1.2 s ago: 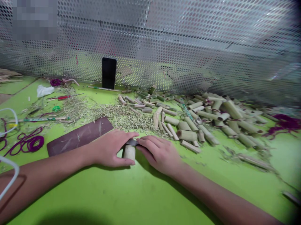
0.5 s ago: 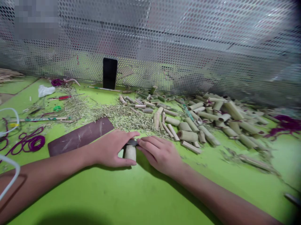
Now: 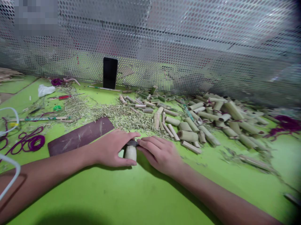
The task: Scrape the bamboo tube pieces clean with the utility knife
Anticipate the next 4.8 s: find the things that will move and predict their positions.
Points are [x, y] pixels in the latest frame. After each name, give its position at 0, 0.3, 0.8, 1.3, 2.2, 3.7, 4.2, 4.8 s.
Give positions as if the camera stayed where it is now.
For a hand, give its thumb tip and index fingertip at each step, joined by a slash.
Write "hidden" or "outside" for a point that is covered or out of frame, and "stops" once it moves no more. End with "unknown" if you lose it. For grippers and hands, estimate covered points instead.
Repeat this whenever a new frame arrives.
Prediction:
utility knife: [139, 145] [140, 144] [139, 144] [140, 146] [140, 147] [139, 143] [141, 144] [145, 146]
left hand: [139, 166]/[140, 138] [139, 166]/[141, 138] [137, 164]/[136, 142] [137, 165]/[136, 144] [134, 166]/[137, 141] [136, 163]/[137, 140] [135, 163]/[135, 143] [134, 164]/[138, 144]

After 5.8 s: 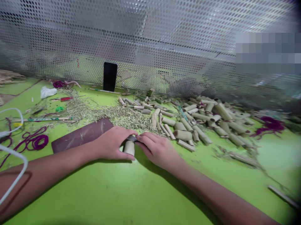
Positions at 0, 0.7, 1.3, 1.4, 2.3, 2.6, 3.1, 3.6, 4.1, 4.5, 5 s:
left hand: [136, 161]/[139, 136] [134, 159]/[135, 140] [136, 160]/[140, 135] [136, 160]/[140, 137] [135, 159]/[135, 137] [135, 158]/[135, 138] [137, 165]/[142, 135] [137, 163]/[135, 140] [135, 161]/[136, 142] [134, 163]/[138, 139] [137, 163]/[142, 132]

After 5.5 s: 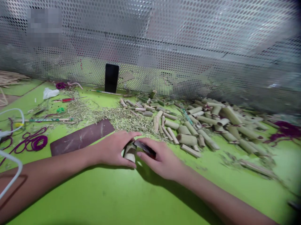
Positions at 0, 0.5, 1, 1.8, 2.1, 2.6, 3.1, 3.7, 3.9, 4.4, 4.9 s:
short bamboo tube piece: [130, 154] [132, 156] [130, 155] [130, 157] [131, 157] [130, 158] [129, 152] [128, 149] stops
utility knife: [145, 148] [145, 149] [144, 148] [143, 149] [144, 150] [143, 151] [146, 150] [148, 148] [152, 142] [157, 138] [144, 143]
left hand: [137, 169]/[143, 136] [135, 170]/[143, 138] [135, 169]/[144, 138] [135, 171]/[145, 138] [136, 172]/[144, 139] [136, 171]/[144, 139] [133, 168]/[141, 136] [132, 164]/[139, 133] stops
right hand: [138, 152]/[135, 150] [138, 152]/[140, 155] [139, 151]/[141, 155] [141, 152]/[138, 153] [141, 152]/[137, 153] [142, 153]/[137, 153] [143, 151]/[139, 153] [142, 147]/[141, 152] [146, 142]/[145, 147] [148, 135]/[146, 136] [142, 143]/[141, 145]

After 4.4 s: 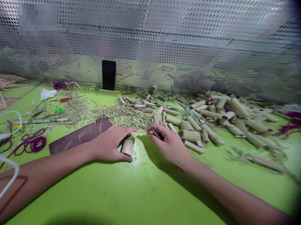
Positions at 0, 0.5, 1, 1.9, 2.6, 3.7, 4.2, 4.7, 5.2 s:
utility knife: [158, 135] [144, 140] [138, 142] [139, 142] [139, 142] [142, 145] [146, 144] [141, 145] [138, 144]
left hand: [133, 162]/[139, 130] [134, 163]/[139, 132] [136, 167]/[139, 134] [134, 162]/[137, 136] [135, 164]/[132, 142] [137, 165]/[134, 144] [136, 164]/[140, 132] [139, 165]/[143, 134] [137, 165]/[142, 134]
right hand: [148, 132]/[146, 133] [142, 141]/[141, 143] [136, 142]/[136, 141] [139, 142]/[137, 142] [137, 143]/[137, 144] [138, 146]/[138, 146] [140, 146]/[138, 139] [138, 146]/[134, 146] [136, 145]/[132, 141]

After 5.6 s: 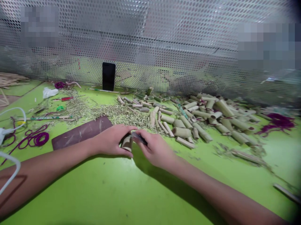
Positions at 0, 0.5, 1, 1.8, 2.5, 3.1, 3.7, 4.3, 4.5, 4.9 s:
utility knife: [140, 138] [146, 134] [139, 140] [138, 145] [138, 144] [137, 142] [142, 138] [136, 138] [137, 139] [139, 140]
left hand: [133, 160]/[139, 131] [133, 158]/[139, 131] [134, 159]/[139, 132] [131, 156]/[129, 145] [134, 157]/[130, 145] [135, 159]/[131, 142] [134, 160]/[136, 132] [133, 159]/[135, 136] [133, 158]/[133, 138] [133, 159]/[136, 140]
right hand: [136, 139]/[131, 138] [141, 134]/[139, 134] [137, 141]/[136, 141] [134, 145]/[135, 146] [135, 145]/[136, 147] [136, 141]/[137, 144] [140, 136]/[140, 140] [136, 140]/[137, 142] [136, 140]/[138, 143] [138, 141]/[138, 143]

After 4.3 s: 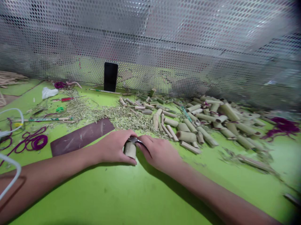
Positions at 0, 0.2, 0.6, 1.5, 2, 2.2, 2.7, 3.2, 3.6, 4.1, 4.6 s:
utility knife: [139, 141] [139, 142] [141, 143] [140, 143] [142, 144] [144, 141] [143, 143] [140, 142] [140, 145] [149, 142] [144, 149]
left hand: [136, 164]/[138, 140] [135, 163]/[136, 142] [135, 164]/[138, 143] [135, 166]/[136, 144] [132, 165]/[139, 143] [133, 166]/[141, 131] [136, 167]/[144, 133] [134, 166]/[144, 133] [133, 167]/[143, 135] [133, 163]/[141, 131] [134, 164]/[142, 132]
right hand: [138, 143]/[139, 145] [138, 143]/[140, 146] [140, 144]/[141, 147] [140, 144]/[141, 147] [139, 145]/[139, 148] [141, 142]/[141, 144] [137, 145]/[136, 147] [139, 145]/[136, 144] [138, 146]/[136, 145] [145, 143]/[138, 143] [142, 150]/[132, 144]

